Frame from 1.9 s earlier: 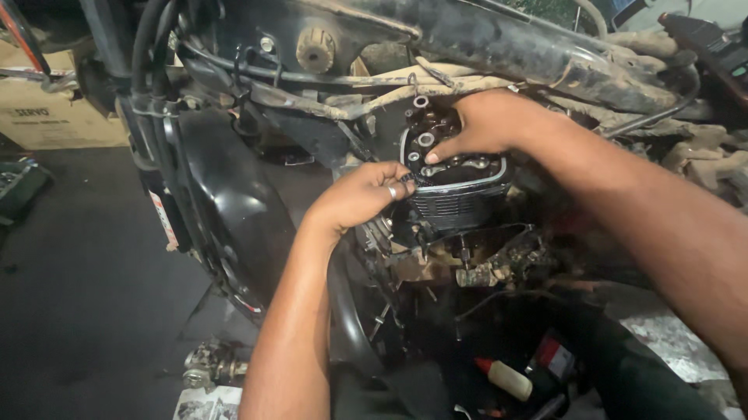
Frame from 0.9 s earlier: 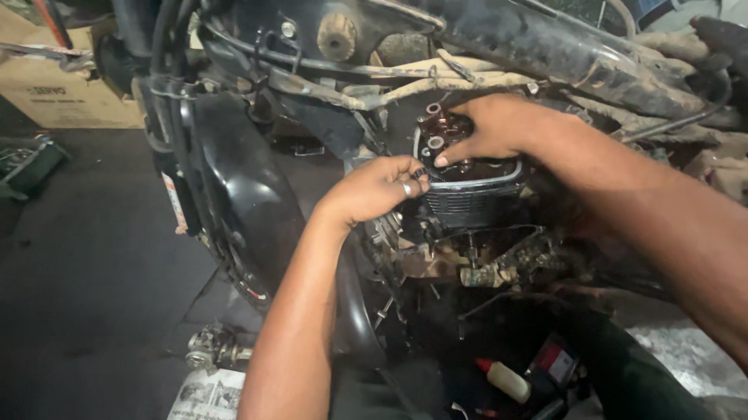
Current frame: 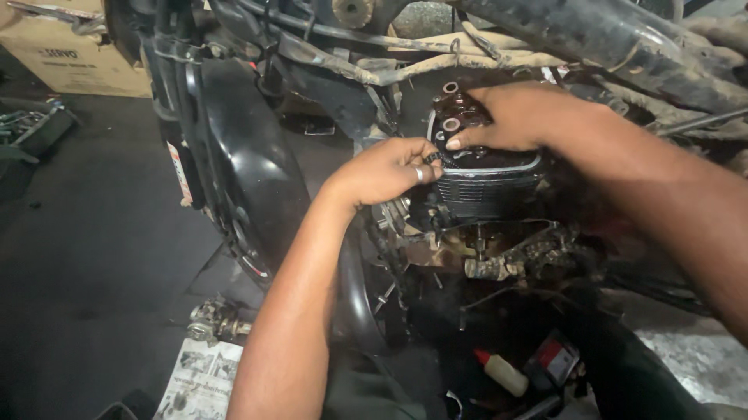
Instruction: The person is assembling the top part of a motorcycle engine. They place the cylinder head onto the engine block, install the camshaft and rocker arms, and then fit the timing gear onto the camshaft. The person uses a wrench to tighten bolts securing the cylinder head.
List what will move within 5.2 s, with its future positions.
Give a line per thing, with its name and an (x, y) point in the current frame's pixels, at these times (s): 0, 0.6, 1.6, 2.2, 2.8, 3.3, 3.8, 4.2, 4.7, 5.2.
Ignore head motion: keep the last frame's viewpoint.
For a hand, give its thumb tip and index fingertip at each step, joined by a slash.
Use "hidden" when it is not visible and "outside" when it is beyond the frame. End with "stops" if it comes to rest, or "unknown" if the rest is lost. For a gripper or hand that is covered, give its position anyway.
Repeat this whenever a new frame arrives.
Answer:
rocker arm assembly: (463, 113) (475, 119) (474, 119) (502, 109) stops
timing chain: (434, 157) (431, 159) (430, 159) (434, 160) (433, 159) hidden hidden hidden hidden (439, 141)
left hand: (439, 173)/(434, 173) (437, 174)/(436, 172) (434, 178)/(432, 173) (439, 176)/(433, 173) (439, 172)/(432, 165) (488, 133)/(486, 113) (486, 136)/(486, 116) (493, 132)/(489, 112) (491, 137)/(489, 117) (441, 161)/(436, 133)
right hand: (453, 150)/(475, 96) (487, 156)/(482, 95) (482, 144)/(470, 93) (436, 90)/(452, 82) (429, 89)/(452, 92) (548, 298)/(548, 277) (501, 416)/(487, 392) outside/(482, 405) (495, 343)/(496, 321) (449, 159)/(454, 111)

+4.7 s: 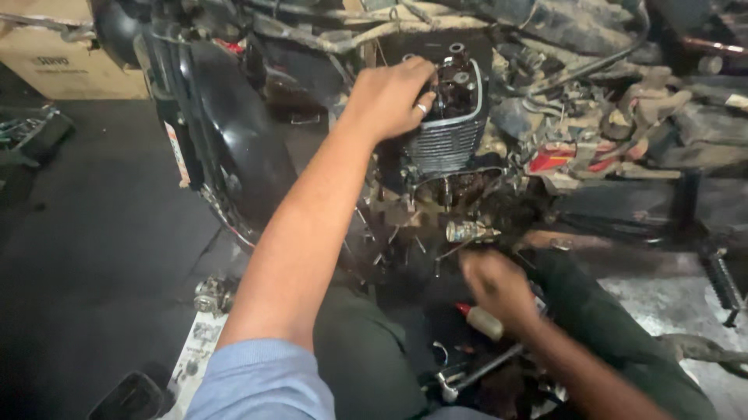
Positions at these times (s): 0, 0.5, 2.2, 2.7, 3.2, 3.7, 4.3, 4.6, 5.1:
toothed timing gear: hidden hidden outside outside outside (436, 58) (412, 41) (419, 45) (407, 145)
left hand: (439, 94)/(435, 77) (402, 121)/(395, 96) outside outside (155, 413)/(172, 403) outside/(507, 19) (377, 3)/(410, 8) (408, 20)/(415, 23) (418, 135)/(415, 133)
right hand: (462, 278)/(462, 260) (408, 118)/(406, 74) unknown

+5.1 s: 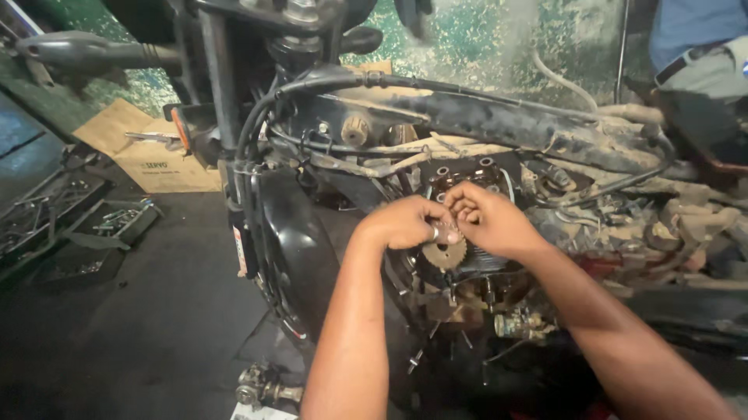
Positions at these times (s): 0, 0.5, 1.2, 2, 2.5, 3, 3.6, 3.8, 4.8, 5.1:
toothed timing gear: (444, 247) (455, 257) (500, 270) (492, 400) (529, 339) (534, 367) (542, 412) (533, 359) (507, 338) (501, 340)
left hand: (454, 239)/(452, 236) (467, 251)/(464, 243) (461, 179)/(458, 221) (444, 226)/(451, 207) (443, 226)/(455, 206) (443, 226)/(456, 207) (443, 227)/(453, 207) (437, 222)/(443, 206) (424, 228)/(455, 213) (428, 230)/(458, 215)
right hand: (457, 222)/(446, 205) (479, 217)/(479, 207) (534, 280)/(520, 266) (503, 395)/(499, 380) (549, 352)/(533, 321) (542, 391)/(537, 351) (544, 407)/(561, 408) (528, 381)/(531, 369) (533, 347)/(517, 346) (527, 348)/(509, 346)

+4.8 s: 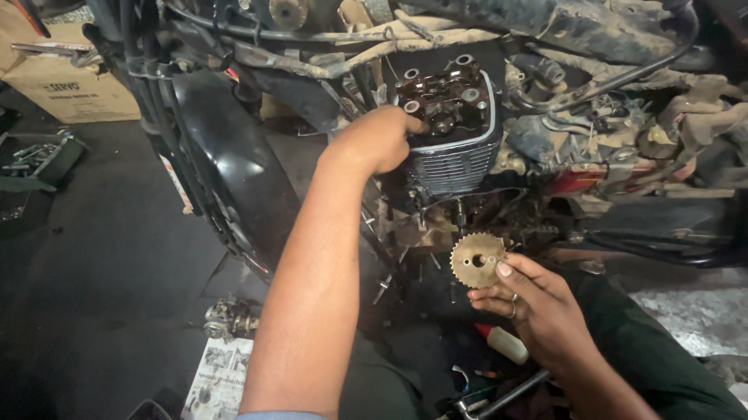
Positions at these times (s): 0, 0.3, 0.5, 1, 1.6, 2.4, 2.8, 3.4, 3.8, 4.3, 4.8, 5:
toothed timing gear: (478, 260) (472, 262) (471, 265) (475, 262) (480, 252) (491, 260) (496, 253) (501, 247) (479, 259) (471, 260) (485, 321) (487, 299)
left hand: (391, 148)/(425, 128) (395, 149)/(429, 131) (395, 144)/(429, 124) (403, 137)/(441, 107) (399, 133)/(435, 89) (403, 124)/(417, 80) (407, 124)/(417, 83) (408, 122)/(419, 83) (406, 123)/(419, 83) (411, 119)/(423, 82) stops
right hand: (504, 267)/(487, 267) (498, 269)/(480, 268) (497, 271)/(478, 271) (501, 268)/(481, 267) (508, 262)/(486, 256) (502, 286)/(495, 255) (510, 273)/(514, 217) (527, 247)/(515, 211) (508, 261)/(493, 234) (495, 267)/(495, 261) (518, 329)/(523, 326) (508, 305)/(515, 298)

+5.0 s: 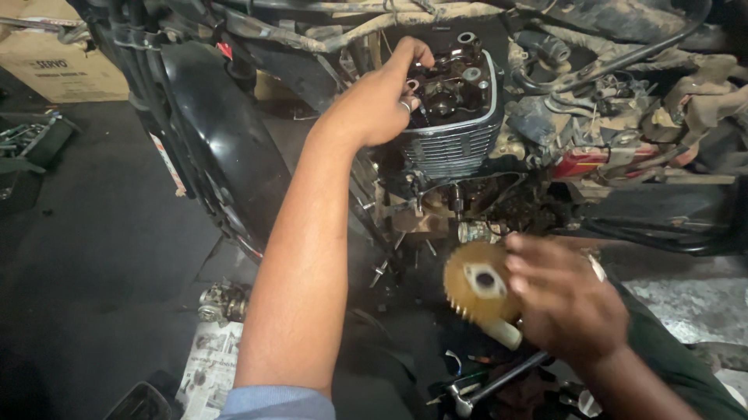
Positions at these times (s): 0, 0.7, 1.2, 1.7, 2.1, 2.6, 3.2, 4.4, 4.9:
toothed timing gear: (484, 282) (462, 111) (453, 103) (446, 102) (449, 106) (438, 106) (451, 107) (446, 106) (455, 102)
timing chain: (422, 112) (422, 105) (429, 95) (425, 94) (442, 97) (432, 100) (448, 100) (443, 92) (455, 84)
left hand: (411, 100)/(423, 62) (439, 78)/(438, 55) (430, 103)/(444, 65) (426, 101)/(425, 67) (433, 94)/(436, 63) (425, 98)/(427, 55) (442, 101)/(447, 53) (411, 104)/(412, 82) (429, 101)/(431, 80)
right hand: (504, 289)/(512, 281) (471, 125)/(466, 105) (465, 106)/(470, 87) (460, 112)/(465, 96) (456, 114)/(463, 96) (451, 117)/(432, 35) (466, 118)/(469, 84) (468, 106)/(483, 81) (514, 68)/(529, 59)

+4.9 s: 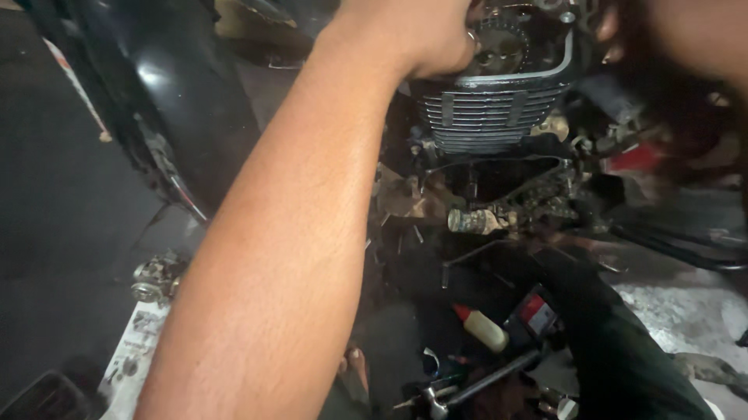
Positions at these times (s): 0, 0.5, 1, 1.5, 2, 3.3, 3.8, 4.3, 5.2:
timing chain: (503, 23) (500, 26) (497, 30) (499, 26) (508, 34) (503, 16) (495, 17) (495, 17) (498, 40)
left hand: (462, 45)/(467, 15) (460, 29)/(451, 40) (448, 53)/(456, 26) (450, 50)/(452, 17) (459, 56)/(468, 13) (458, 31)/(464, 16) (434, 40)/(437, 31) unknown
right hand: (583, 13)/(602, 5) (517, 48)/(526, 49) (528, 64)/(537, 5) (545, 65)/(548, 0) (529, 54)/(540, 27) (522, 46)/(540, 18) (601, 204)/(600, 213) (465, 348)/(461, 332) (523, 65)/outside

